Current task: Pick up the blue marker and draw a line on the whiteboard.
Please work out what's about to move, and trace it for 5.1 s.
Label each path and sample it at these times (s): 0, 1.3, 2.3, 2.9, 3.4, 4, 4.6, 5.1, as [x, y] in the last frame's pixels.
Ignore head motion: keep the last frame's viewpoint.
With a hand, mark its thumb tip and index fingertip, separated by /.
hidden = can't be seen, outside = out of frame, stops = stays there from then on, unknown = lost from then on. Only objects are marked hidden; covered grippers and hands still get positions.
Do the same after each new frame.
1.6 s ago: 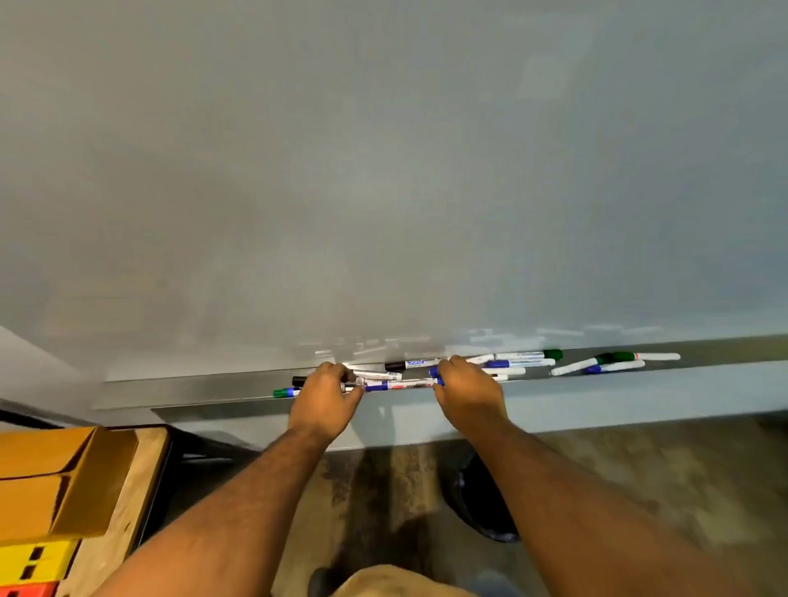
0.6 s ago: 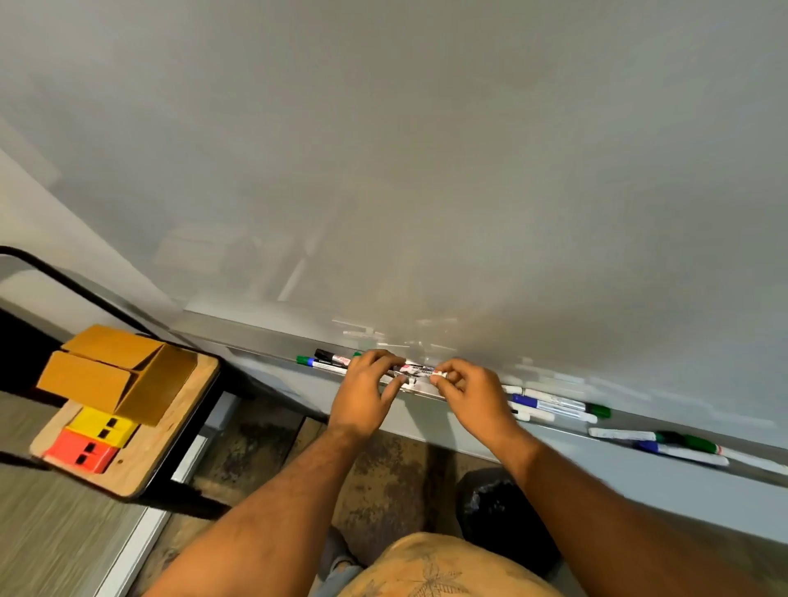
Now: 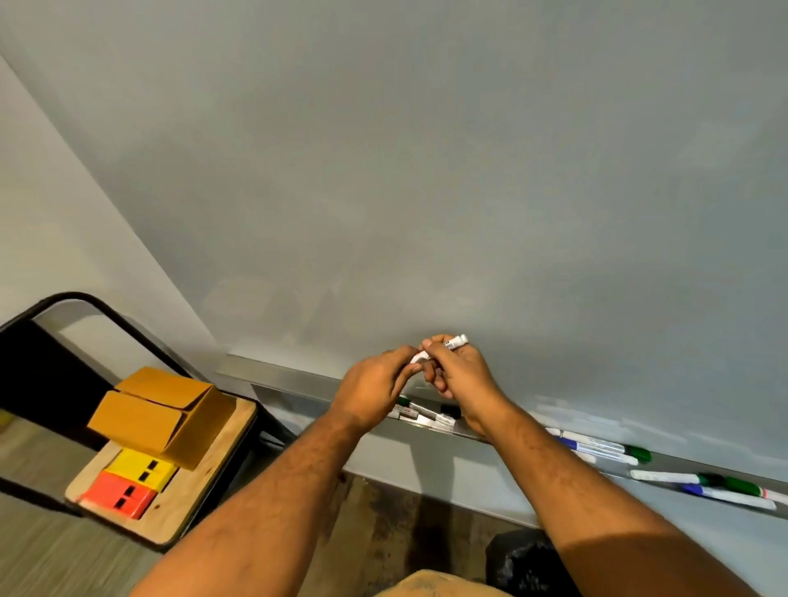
blue whiteboard marker with red label: [440, 348] outside outside outside outside [377, 43] [427, 63] [406, 85]
left hand: [422, 360]/[422, 356] outside outside outside outside outside outside [304, 74]/[310, 45]
right hand: [428, 343]/[421, 357] outside outside outside outside [381, 5]/outside [423, 49]/[415, 27] [397, 86]/[390, 68]

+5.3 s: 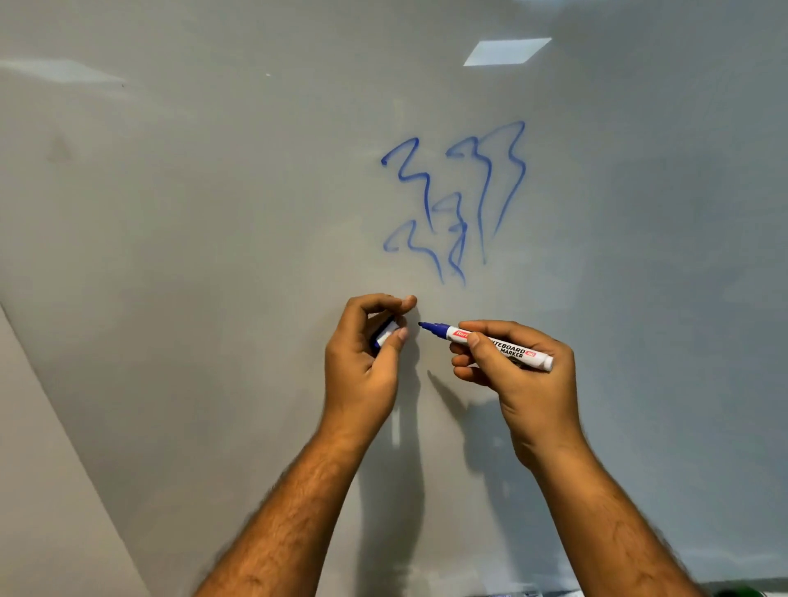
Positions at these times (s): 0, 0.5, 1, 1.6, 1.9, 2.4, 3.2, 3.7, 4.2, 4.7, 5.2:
blue whiteboard marker with red label: [489, 345] [516, 371] [530, 414] [412, 470] [322, 523] outside outside stops
white marker with blue cap: hidden hidden outside outside outside outside outside outside outside outside [537, 588]
left hand: [401, 333]/[400, 310] [465, 370]/[460, 331] [493, 422]/[496, 377] [370, 481]/[360, 469] [282, 524]/[271, 514] outside outside outside outside outside [510, 578]/[506, 567]
right hand: [475, 337]/[467, 329] [512, 363]/[500, 362] [524, 414]/[503, 405] [438, 477]/[432, 467] [355, 532]/[346, 521] outside outside outside outside/[535, 592] outside [545, 596]/[536, 584]

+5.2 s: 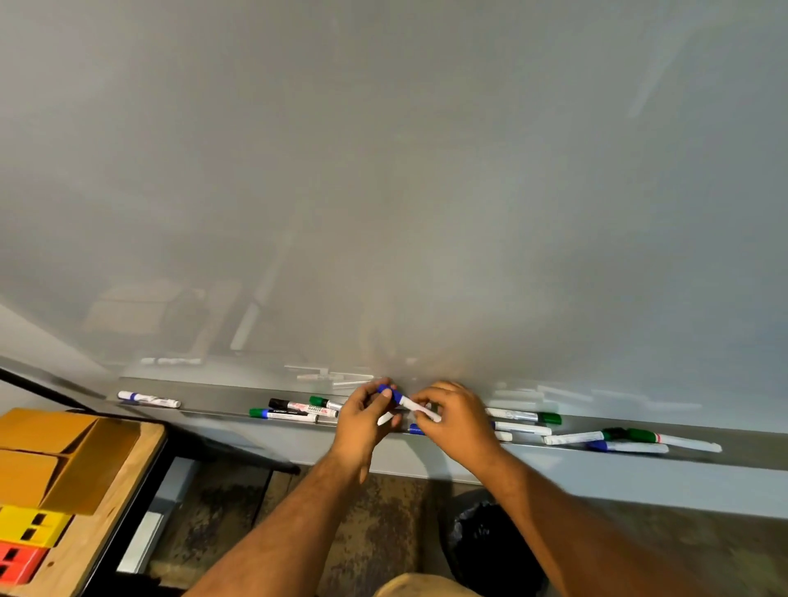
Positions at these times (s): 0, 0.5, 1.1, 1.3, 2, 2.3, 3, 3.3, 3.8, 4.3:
white marker with blue cap: [410, 404] [285, 348] [29, 211] outside outside outside outside outside outside outside
left hand: [385, 393]/[388, 384] [264, 328]/[283, 333] outside outside outside outside outside outside outside outside
right hand: [415, 411]/[410, 401] [299, 359]/[296, 351] [21, 209]/[20, 193] outside outside outside outside outside outside outside

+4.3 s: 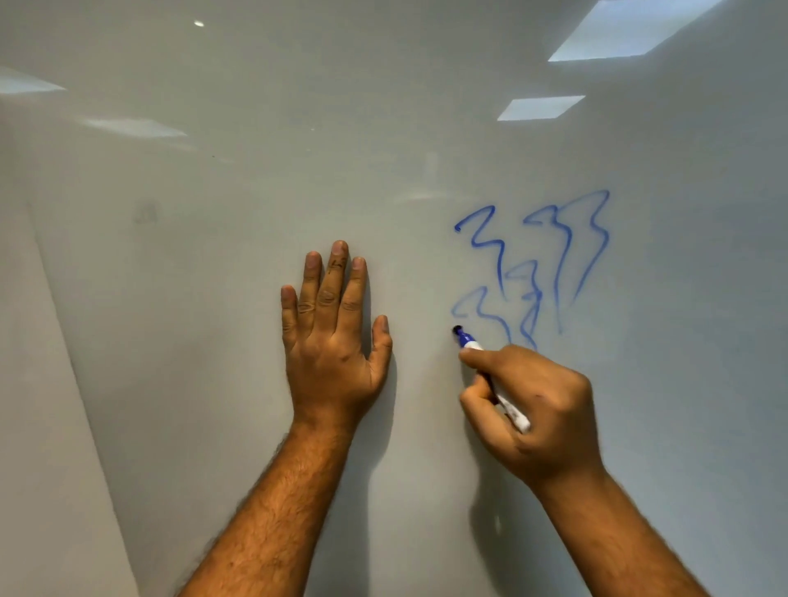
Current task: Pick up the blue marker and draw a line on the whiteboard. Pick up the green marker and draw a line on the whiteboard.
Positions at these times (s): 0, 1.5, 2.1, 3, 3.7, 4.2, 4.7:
white marker with blue cap: [492, 380] [599, 387] [568, 482] outside outside outside outside
left hand: [373, 314]/[348, 259] [415, 345]/[404, 297] [433, 416]/[463, 392] [624, 538]/[639, 528] outside outside outside
right hand: [485, 369]/[470, 355] [586, 376]/[571, 360] [556, 476]/[528, 455] outside/[645, 571] outside outside outside

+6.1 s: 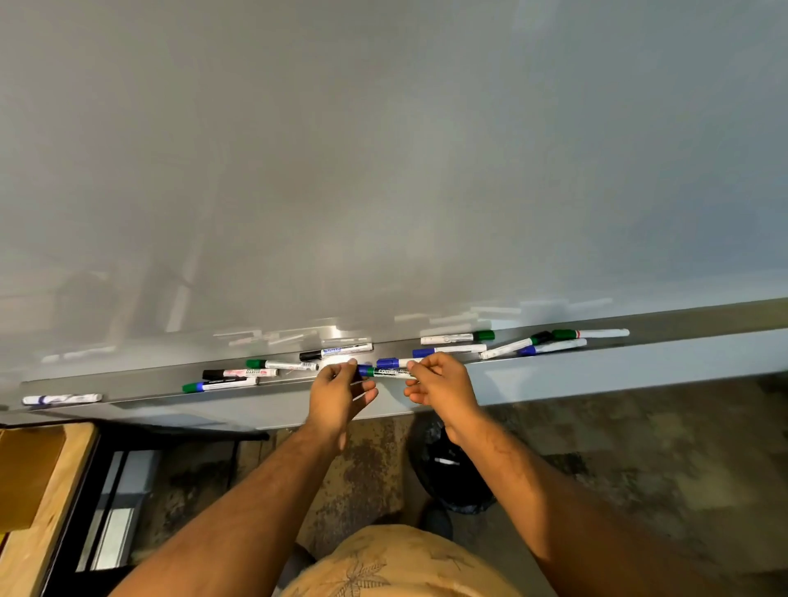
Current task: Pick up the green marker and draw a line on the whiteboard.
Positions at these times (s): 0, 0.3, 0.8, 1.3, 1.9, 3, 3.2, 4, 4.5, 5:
green marker with blue cap: [389, 372] [390, 374] [292, 347] [110, 265] outside outside outside outside outside outside
left hand: [352, 363]/[356, 366] [344, 375]/[352, 374] [212, 355]/[213, 373] outside outside unknown
right hand: [409, 362]/[413, 368] [361, 370]/[360, 377] [223, 357]/[222, 356] outside unknown

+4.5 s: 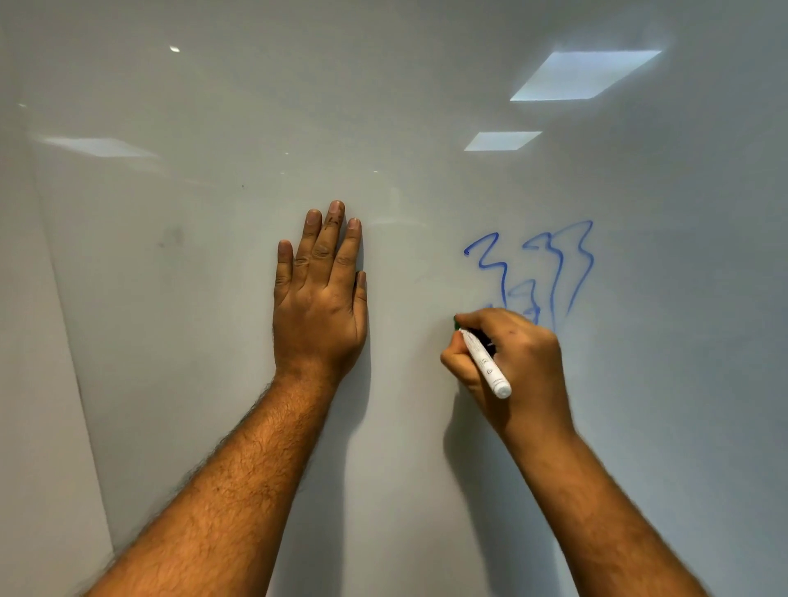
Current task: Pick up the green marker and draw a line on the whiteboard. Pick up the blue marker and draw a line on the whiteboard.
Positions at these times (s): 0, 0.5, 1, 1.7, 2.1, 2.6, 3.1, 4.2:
green marker with blue cap: [483, 359] [447, 355] [480, 382] [501, 450] [610, 534] outside outside outside
left hand: [351, 271]/[342, 220] [350, 287]/[343, 235] [357, 315]/[350, 266] [370, 385]/[383, 339] [489, 474]/[505, 459] outside/[673, 583] outside outside
right hand: [465, 345]/[458, 329] [429, 341]/[425, 336] [464, 355]/[456, 345] [495, 428]/[484, 420] [555, 514]/[555, 506] [687, 590]/[684, 579] outside outside

